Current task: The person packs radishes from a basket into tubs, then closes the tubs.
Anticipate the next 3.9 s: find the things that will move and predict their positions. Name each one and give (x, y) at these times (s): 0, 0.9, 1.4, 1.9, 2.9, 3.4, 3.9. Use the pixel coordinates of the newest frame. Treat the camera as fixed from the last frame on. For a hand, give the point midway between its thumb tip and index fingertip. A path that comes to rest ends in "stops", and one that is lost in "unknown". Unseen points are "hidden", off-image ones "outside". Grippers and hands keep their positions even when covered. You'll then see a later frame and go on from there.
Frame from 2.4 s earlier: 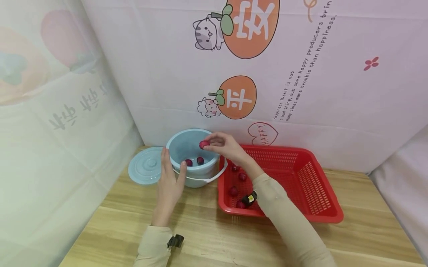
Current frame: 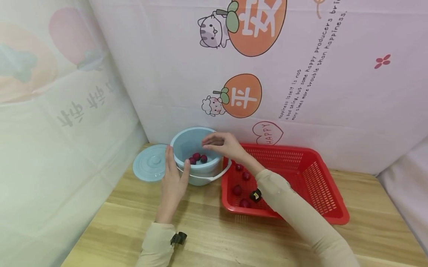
small red radish: (246, 176) (246, 176) (246, 176) (246, 176) (243, 174) (243, 174) (242, 147)
right hand: (208, 145) (213, 143) (245, 142) (246, 153) (246, 177) (245, 176) (246, 149)

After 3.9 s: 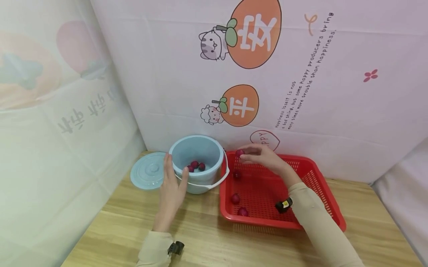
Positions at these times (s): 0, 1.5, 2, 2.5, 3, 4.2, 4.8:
small red radish: (239, 154) (208, 150) (204, 159) hidden hidden hidden hidden
right hand: (244, 156) (213, 152) (207, 160) (206, 158) (210, 158) (237, 159) (241, 197)

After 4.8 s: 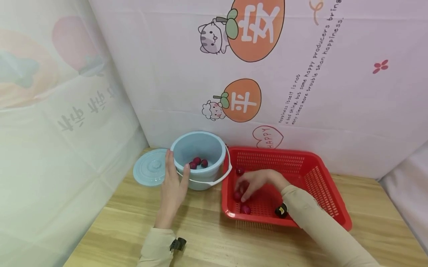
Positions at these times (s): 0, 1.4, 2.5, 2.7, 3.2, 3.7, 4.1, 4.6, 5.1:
small red radish: (237, 196) (240, 170) (214, 146) (206, 147) (207, 147) (202, 155) (202, 156) hidden hidden
right hand: (243, 195) (243, 173) (218, 147) (210, 148) (210, 150) (207, 158) (207, 158) (208, 157) (212, 155)

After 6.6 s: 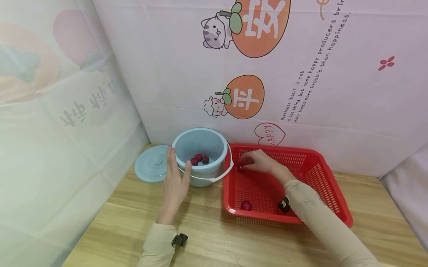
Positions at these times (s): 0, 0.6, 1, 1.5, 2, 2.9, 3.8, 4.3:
small red radish: (241, 168) (241, 170) (242, 171) (240, 161) (241, 147) (225, 139) (217, 141) (213, 144)
right hand: (245, 164) (243, 173) (244, 175) (243, 163) (243, 148) (227, 140) (218, 143) (214, 147)

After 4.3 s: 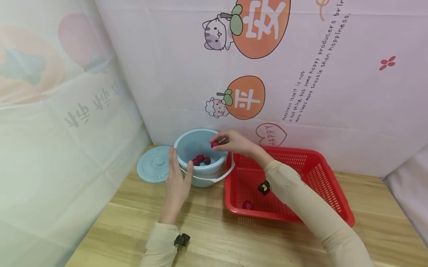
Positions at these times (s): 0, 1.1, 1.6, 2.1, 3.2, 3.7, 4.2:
right hand: (216, 147) (211, 151) (210, 152) (214, 145) (242, 163) (246, 193) (251, 208)

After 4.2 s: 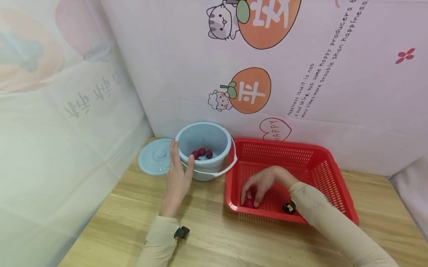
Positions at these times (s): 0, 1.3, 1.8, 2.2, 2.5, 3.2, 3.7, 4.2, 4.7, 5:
small red radish: (249, 203) (247, 176) (248, 146) (246, 132) (240, 130) (223, 130) (211, 131) (210, 133) (207, 141) (206, 143)
right hand: (253, 205) (251, 174) (253, 145) (252, 132) (245, 129) (229, 129) (218, 130) (215, 133) (210, 142) (210, 143)

